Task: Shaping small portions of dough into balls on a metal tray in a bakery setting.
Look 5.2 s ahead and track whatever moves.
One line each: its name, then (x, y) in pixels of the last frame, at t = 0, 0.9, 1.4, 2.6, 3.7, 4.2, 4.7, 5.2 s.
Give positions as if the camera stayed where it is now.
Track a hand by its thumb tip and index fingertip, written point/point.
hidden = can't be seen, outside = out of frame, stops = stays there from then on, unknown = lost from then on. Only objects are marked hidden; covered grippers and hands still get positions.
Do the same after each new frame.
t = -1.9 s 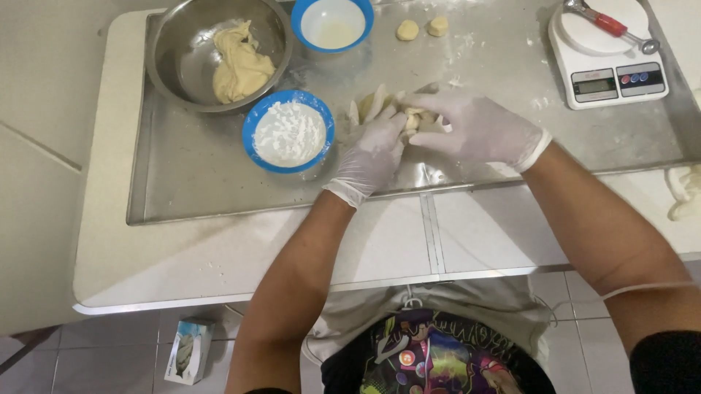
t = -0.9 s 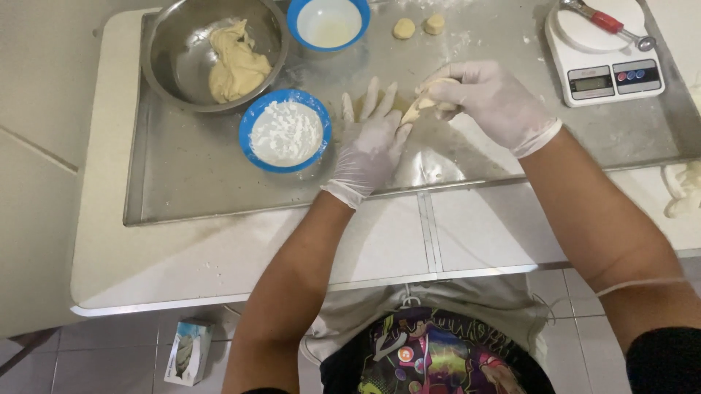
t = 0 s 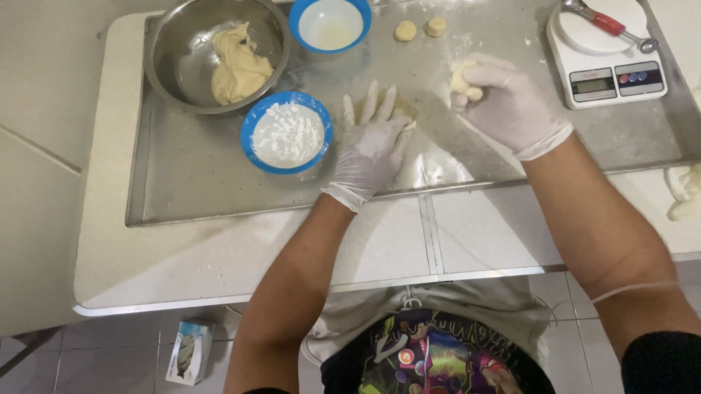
small piece of pale yellow dough: (464, 81) (429, 89) (429, 72) (433, 89) (430, 98) (425, 64) (422, 98) (429, 97)
left hand: (409, 131)/(410, 134) (417, 86)/(414, 73) (429, 88)/(419, 64) (417, 106)/(434, 89) (430, 97)/(425, 87) (416, 87)/(408, 63) (418, 102)/(413, 90) (417, 93)/(422, 80)
right hand: (465, 77)/(469, 87) (431, 87)/(425, 76) (429, 110)/(432, 62) (437, 81)/(439, 73) (429, 92)/(424, 86) (454, 69)/(442, 49) (422, 105)/(430, 69) (438, 93)/(441, 81)

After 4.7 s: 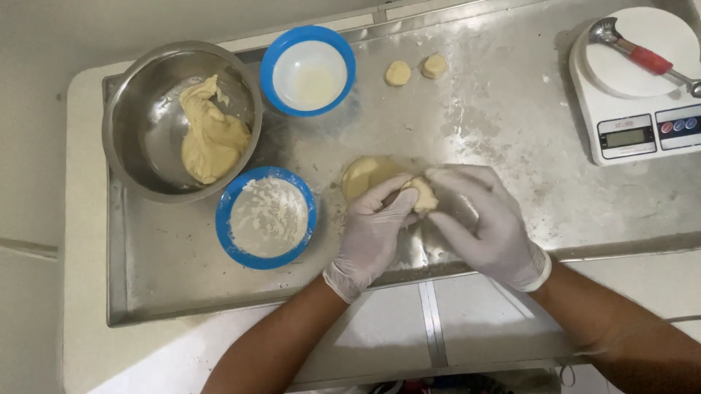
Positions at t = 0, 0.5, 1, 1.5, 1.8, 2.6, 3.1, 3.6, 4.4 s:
small piece of pale yellow dough: (422, 195) (430, 195) (433, 182) (429, 198) (428, 185) (424, 193) (431, 199) (424, 196) (413, 182)
left hand: (417, 194)/(412, 173) (415, 189)/(421, 170) (424, 218)/(422, 159) (437, 206)/(430, 176) (416, 187)/(412, 162) (420, 194)/(415, 165) (430, 204)/(437, 167) (425, 209)/(421, 184) (427, 221)/(397, 142)
right hand: (421, 211)/(430, 171) (440, 193)/(444, 176) (418, 206)/(440, 161) (435, 201)/(436, 180) (438, 186)/(436, 176) (439, 195)/(436, 162) (420, 211)/(416, 197) (430, 202)/(436, 191) (437, 211)/(415, 190)

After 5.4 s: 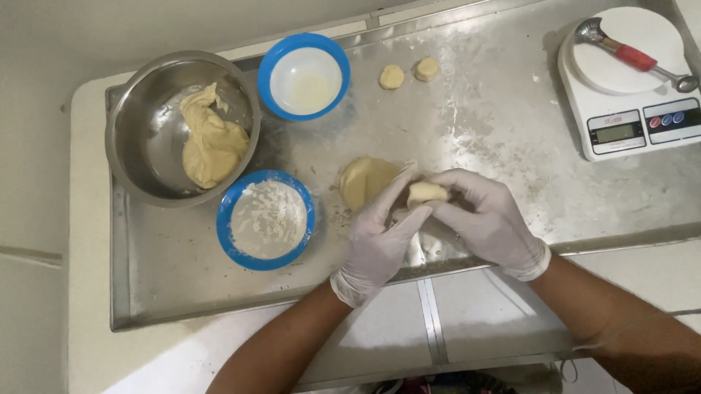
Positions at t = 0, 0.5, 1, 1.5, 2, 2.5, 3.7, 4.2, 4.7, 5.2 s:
small piece of pale yellow dough: (426, 194) (420, 187) (430, 182) (429, 191) (428, 196) (414, 193) (418, 196) (425, 194) (424, 165) (437, 171)
left hand: (429, 210)/(416, 168) (398, 184)/(401, 175) (412, 187)/(418, 166) (419, 204)/(413, 188) (435, 208)/(420, 177) (398, 185)/(391, 174) (417, 204)/(414, 168) (408, 193)/(406, 176) (406, 198)/(395, 151) (431, 231)/(421, 160)
right hand: (421, 206)/(418, 189) (432, 182)/(428, 186) (458, 168)/(449, 156) (423, 216)/(419, 181) (430, 203)/(422, 172) (433, 198)/(422, 180) (417, 209)/(415, 185) (424, 202)/(424, 193) (456, 166)/(444, 157) (438, 186)/(442, 164)

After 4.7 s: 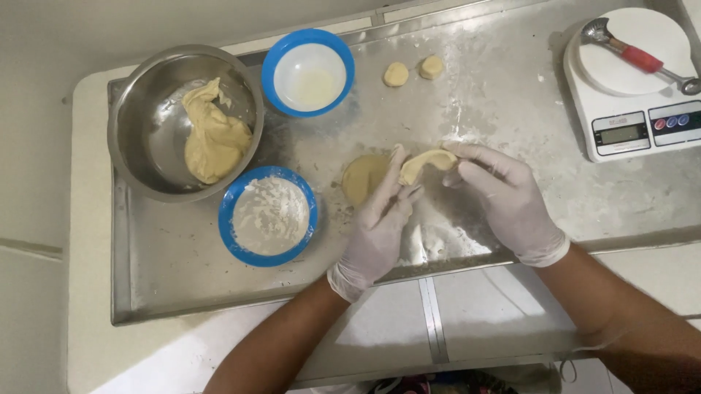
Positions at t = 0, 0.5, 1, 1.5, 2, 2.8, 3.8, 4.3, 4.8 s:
small piece of pale yellow dough: (426, 162) (439, 168) (420, 192) (435, 188) (430, 194) (420, 154) (427, 196) (425, 182) (424, 190)
left hand: (408, 195)/(398, 147) (433, 228)/(424, 157) (429, 198)/(423, 173) (428, 222)/(433, 171) (436, 204)/(421, 183) (405, 190)/(394, 147) (428, 198)/(429, 190) (409, 180)/(410, 165) (433, 198)/(415, 167)
right hand: (459, 163)/(447, 154) (440, 183)/(444, 161) (430, 191)/(421, 183) (424, 192)/(421, 184) (423, 197)/(417, 179) (453, 189)/(446, 131) (432, 199)/(424, 177) (433, 179)/(429, 169) (424, 206)/(423, 177)

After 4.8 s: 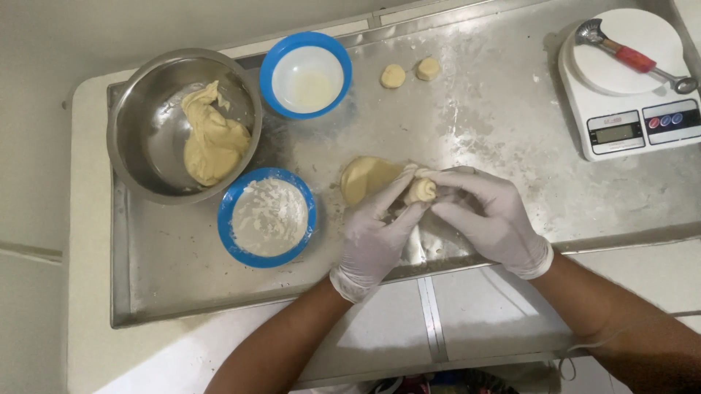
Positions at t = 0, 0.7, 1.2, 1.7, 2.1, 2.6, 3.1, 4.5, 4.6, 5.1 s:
small piece of pale yellow dough: (422, 190) (439, 182) (427, 187) (427, 194) (420, 195) (430, 194) (421, 190) (452, 159) (447, 149) (435, 134)
left hand: (431, 199)/(413, 168) (433, 199)/(428, 174) (427, 200)/(420, 180) (438, 206)/(416, 168) (421, 203)/(414, 180) (438, 212)/(421, 170) (422, 192)/(411, 170) (455, 260)/(458, 258) (456, 259)/(463, 253) (458, 262)/(456, 258)
right hand: (422, 206)/(421, 178) (449, 182)/(436, 159) (434, 208)/(422, 173) (431, 190)/(422, 168) (432, 201)/(419, 184) (432, 203)/(436, 180) (429, 200)/(422, 176) (442, 156)/(440, 142) (441, 147)/(435, 137) (441, 143)/(423, 132)

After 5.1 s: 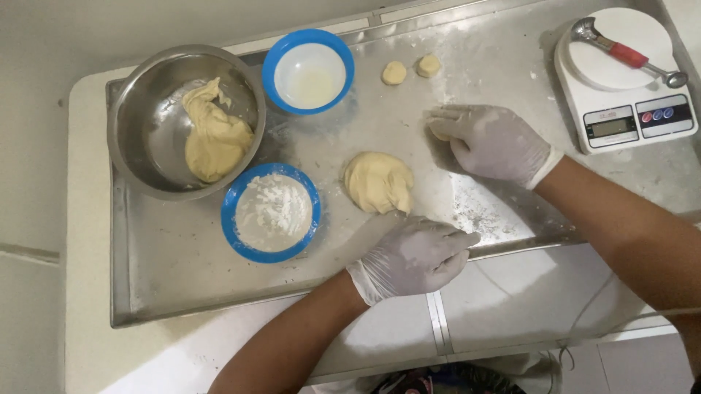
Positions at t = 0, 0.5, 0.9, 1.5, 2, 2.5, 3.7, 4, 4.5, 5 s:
small piece of pale yellow dough: (439, 129) (436, 124) (427, 113) (431, 127) (429, 128) (413, 123) (418, 131) (420, 134) (458, 122) (447, 117)
right hand: (446, 137)/(427, 128) (445, 136)/(433, 130) (443, 104)/(434, 97) (449, 165)/(417, 149) (433, 128)/(438, 113) (416, 129)/(409, 128) (423, 144)/(428, 130) (427, 135)/(430, 123) (447, 115)/(456, 121) (456, 122)/(450, 113)

